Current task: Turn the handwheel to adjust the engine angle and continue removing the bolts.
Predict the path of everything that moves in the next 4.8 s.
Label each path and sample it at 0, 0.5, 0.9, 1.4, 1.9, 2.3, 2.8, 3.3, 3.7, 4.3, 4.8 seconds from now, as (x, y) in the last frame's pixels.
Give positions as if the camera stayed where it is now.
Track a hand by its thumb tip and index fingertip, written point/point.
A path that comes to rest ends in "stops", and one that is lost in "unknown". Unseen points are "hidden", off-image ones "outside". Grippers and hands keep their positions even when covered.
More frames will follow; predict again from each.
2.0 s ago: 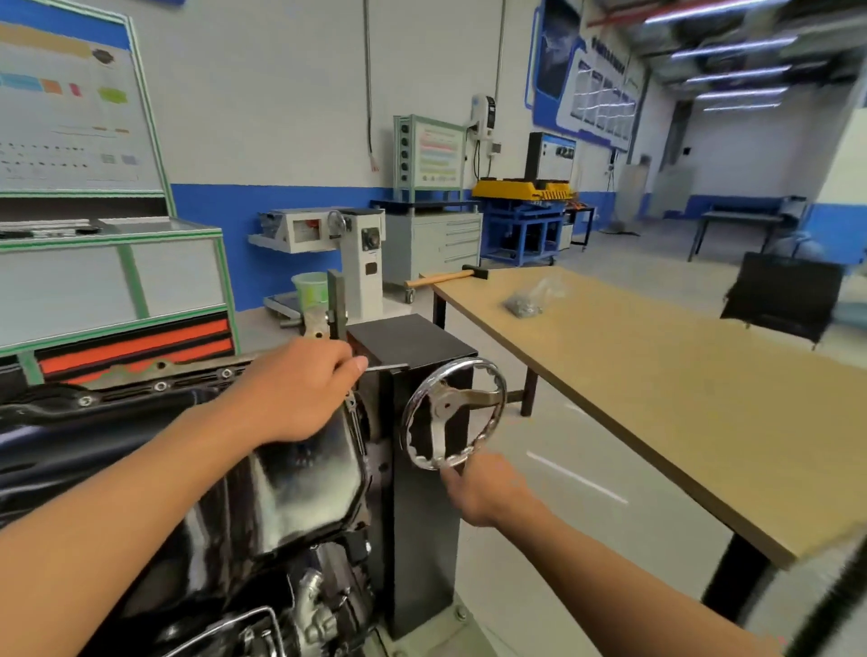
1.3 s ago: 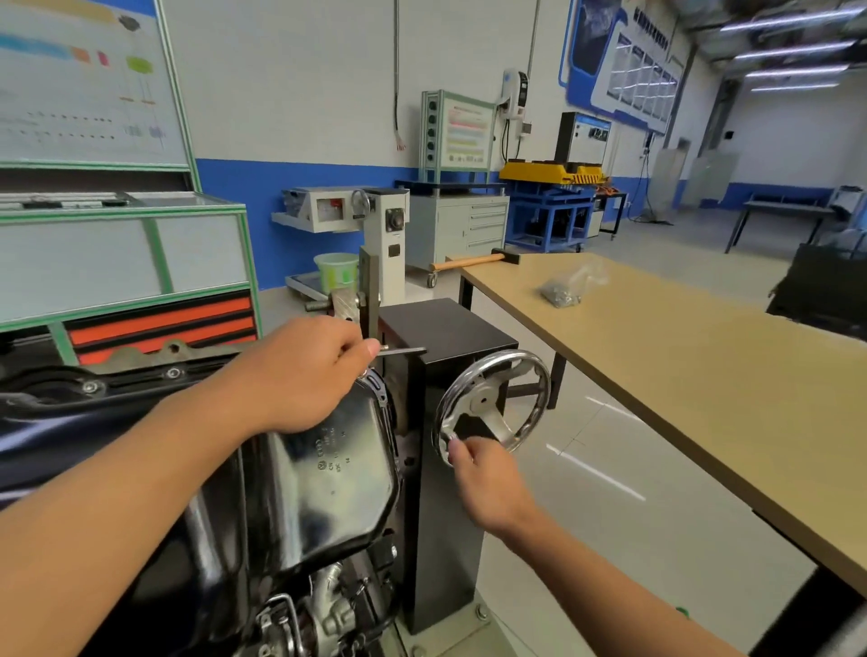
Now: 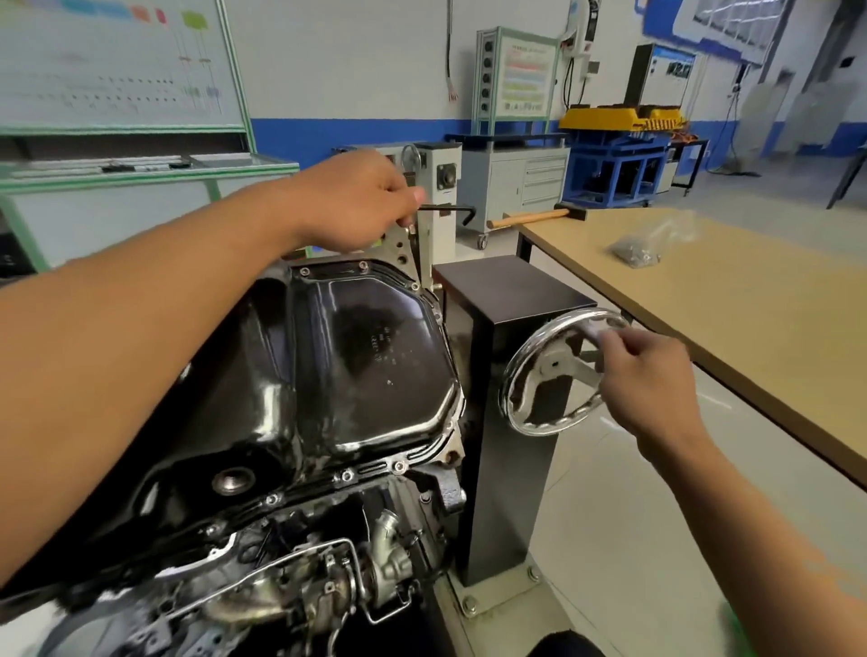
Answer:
chrome handwheel with crank handle: (565, 371) (569, 375) (567, 374) (521, 411) stops
black L-shaped hex key: (436, 207) (424, 204) (423, 172) (134, 563) outside outside outside outside (23, 599) outside (94, 586)
engine with black oil pan: (230, 427) (219, 438) (207, 456) (108, 475) stops
left hand: (423, 186)/(400, 232) (408, 185)/(386, 233) (397, 163)/(400, 211) (67, 590)/(123, 603) outside outside outside outside outside (44, 632)/(82, 617) (84, 580)/(102, 605)
right hand: (600, 329)/(590, 364) (561, 445)/(559, 456) (549, 460)/(571, 444) (163, 570)/outside outside outside outside outside (23, 610)/(54, 650) outside outside

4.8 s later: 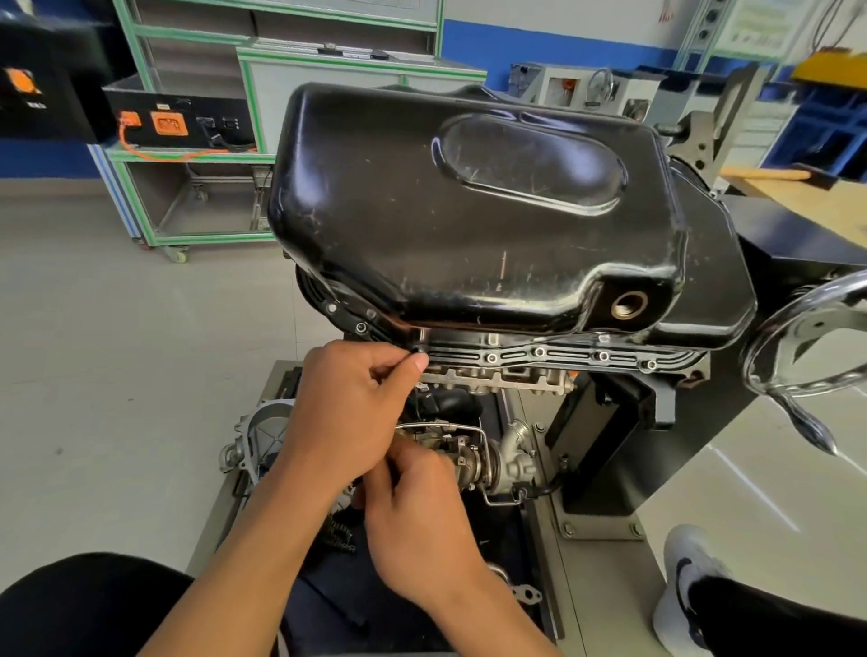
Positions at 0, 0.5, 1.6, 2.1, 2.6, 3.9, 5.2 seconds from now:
black L-shaped hex key: (419, 358) (419, 355) (511, 402) (498, 366) (496, 366) (498, 364) (555, 369)
left hand: (420, 349)/(423, 373) (423, 349)/(411, 385) (486, 368)/(500, 390) (499, 370)/(512, 407) (495, 368)/(503, 407) (503, 360)/(504, 409) (519, 356)/(539, 352)
right hand: (370, 445)/(364, 486) (361, 447)/(339, 482) (536, 428)/(514, 462) (468, 450)/(463, 506) (451, 453)/(440, 503) (479, 462)/(480, 518) (614, 378)/(605, 366)

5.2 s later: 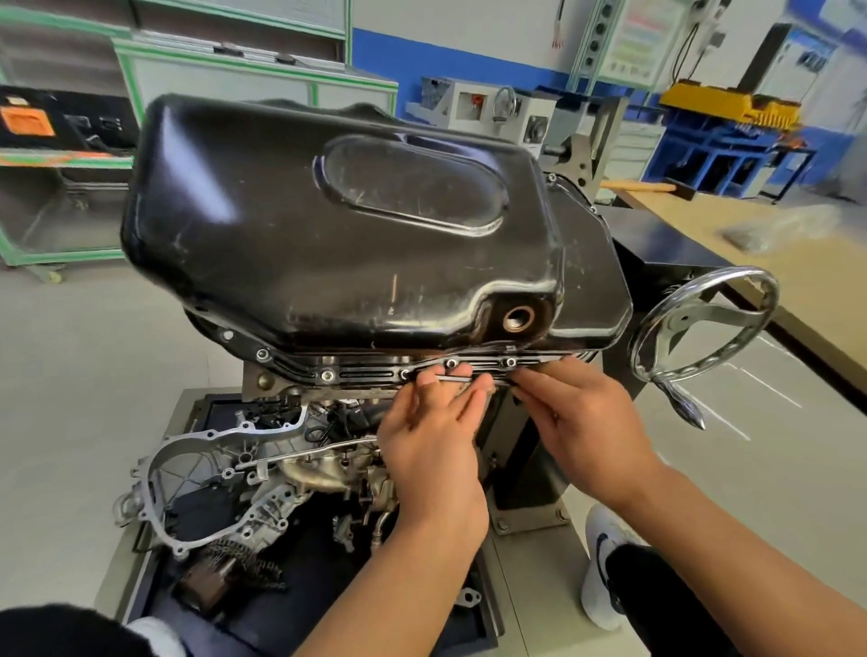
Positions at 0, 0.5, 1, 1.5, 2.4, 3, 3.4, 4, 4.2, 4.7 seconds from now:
black L-shaped hex key: (467, 379) (475, 379) (498, 388) (461, 372) (460, 373) (532, 366) (527, 383) (520, 369) (519, 366) (524, 372)
left hand: (430, 370)/(451, 364) (437, 372)/(462, 366) (500, 390)/(534, 405) (459, 373)/(474, 404) (458, 375)/(475, 404) (492, 350)/(513, 353) (531, 385)/(548, 409) (514, 371)/(540, 393) (513, 370)/(536, 393) (521, 376)/(543, 403)
right hand: (521, 382)/(514, 371) (537, 381)/(529, 365) (499, 471)/(500, 509) (438, 471)/(430, 502) (417, 470)/(437, 502) (551, 353)/(563, 389) (515, 460)/(514, 500) (482, 458)/(497, 490) (485, 447)/(496, 485) (508, 440)/(500, 488)

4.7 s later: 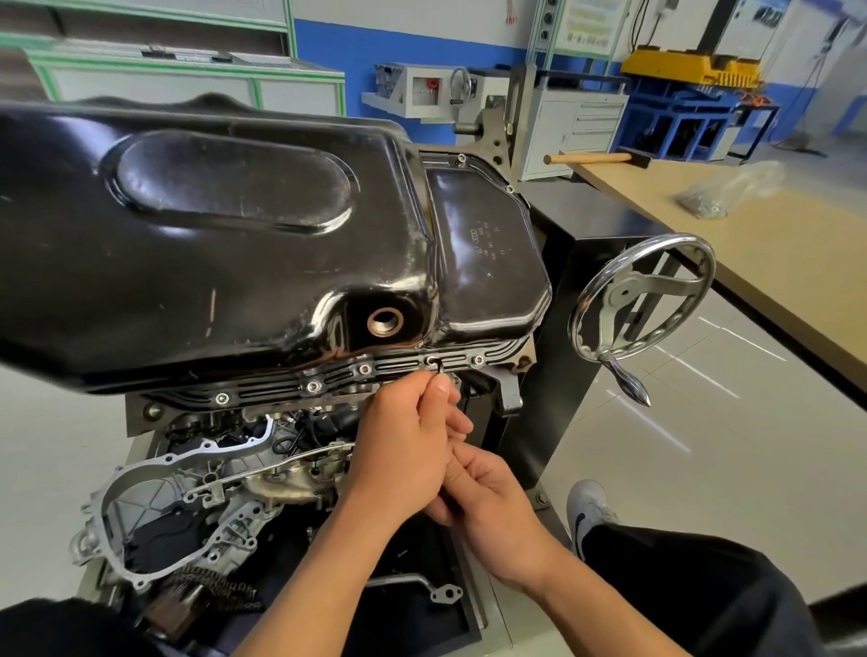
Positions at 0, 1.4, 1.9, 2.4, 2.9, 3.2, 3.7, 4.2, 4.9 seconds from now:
black L-shaped hex key: (442, 370) (497, 382) (491, 370) (476, 365) (505, 406) (512, 400) (532, 345) (563, 355) (546, 334)
left hand: (438, 375)/(462, 401) (501, 380)/(518, 408) (492, 369)/(506, 402) (475, 368)/(499, 395) (496, 372)/(515, 402) (500, 368)/(524, 393) (508, 350)/(530, 364) (533, 349)/(556, 355) (550, 337)/(552, 387)
right hand: (430, 444)/(426, 496) (479, 443)/(471, 493) (472, 431)/(457, 479) (474, 432)/(471, 485) (517, 427)/(498, 463) (527, 418)/(511, 451) (545, 337)/(551, 341) (593, 355)/(584, 358) (561, 371)/(533, 421)

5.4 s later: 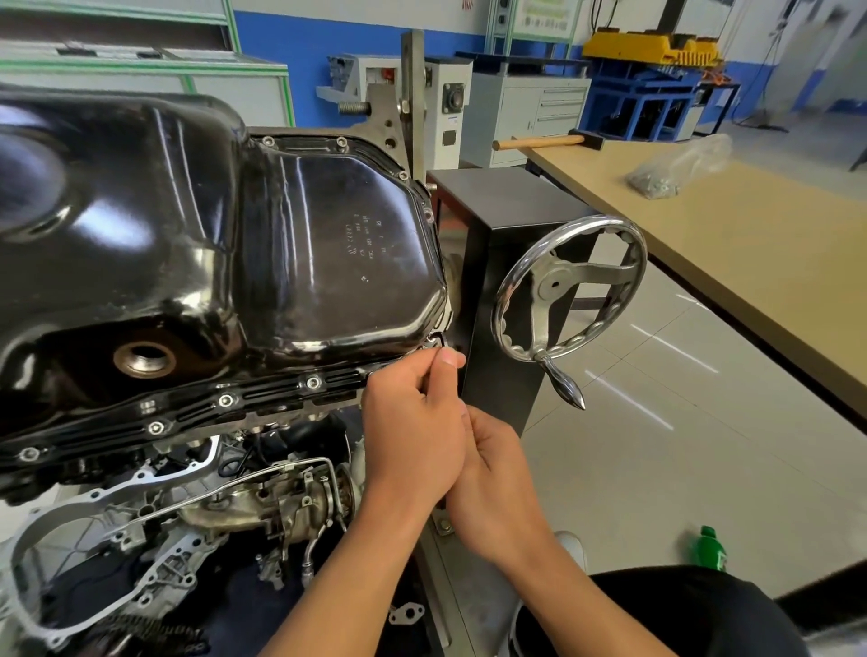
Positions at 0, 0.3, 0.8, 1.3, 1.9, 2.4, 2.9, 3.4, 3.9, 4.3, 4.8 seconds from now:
chrome handwheel with crank handle: (569, 289) (569, 289) (569, 289) (569, 289) (569, 289) (578, 284) (574, 288) (576, 287) (574, 291) (585, 274) (574, 285)
black L-shaped hex key: (443, 344) (451, 382) (479, 360) (485, 307) (518, 234) (469, 196) (437, 210) (422, 244) (455, 299) (388, 247) (389, 284)
engine with black oil pan: (179, 318) (179, 318) (179, 318) (179, 318) (179, 318) (11, 320) (3, 319) (110, 340) (110, 353) (25, 379) (54, 402)
left hand: (443, 350)/(460, 382) (440, 349)/(472, 370) (451, 337)/(487, 354) (466, 305)/(483, 301) (456, 208)/(495, 213) (425, 142)/(479, 169) (407, 161)/(455, 184) (435, 220)/(461, 223) (469, 281)/(482, 318) (419, 234)/(429, 300) (418, 288)/(424, 346)
right hand: (449, 400)/(427, 455) (451, 394)/(441, 456) (483, 375)/(515, 413) (511, 287)/(499, 281) (587, 324)/(594, 353) (647, 293)/(655, 329) (628, 338)/(621, 362) (616, 359)/(603, 393) (605, 383)/(613, 419) (539, 310)/(560, 295) (533, 344)/(558, 312)

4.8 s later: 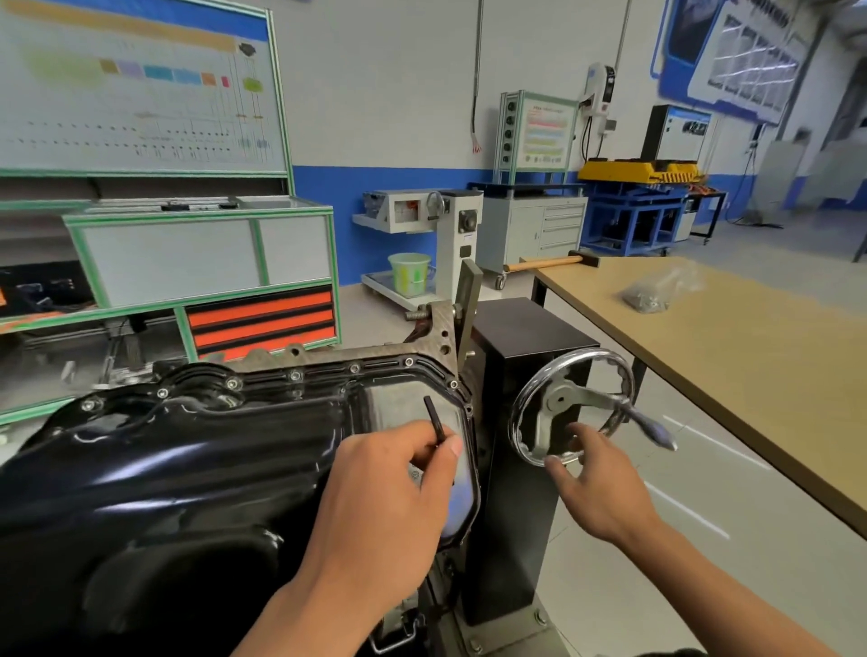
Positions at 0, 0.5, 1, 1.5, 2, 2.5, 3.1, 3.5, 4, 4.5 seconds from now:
black L-shaped hex key: (438, 427) (442, 450) (443, 456) (450, 470) (452, 464) (452, 467) (501, 458) (484, 430) (492, 455) (480, 386)
engine with black oil pan: (230, 508) (234, 518) (233, 522) (242, 525) (248, 517) (264, 504) stops
left hand: (456, 430)/(461, 468) (461, 455)/(457, 493) (462, 463)/(459, 493) (468, 481)/(469, 499) (471, 476)/(461, 504) (473, 480)/(466, 509) (496, 492)/(487, 523) (475, 462)/(480, 465) (490, 444)/(483, 458) (475, 378)/(483, 397)
right hand: (545, 454)/(564, 425) (546, 443)/(548, 439) (558, 430)/(559, 424) (554, 439)/(542, 449) (595, 490)/(577, 474) (565, 490)/(552, 474) (505, 465)/(492, 483) (511, 460)/(494, 466) (510, 444)/(488, 459) (500, 370)/(479, 391)

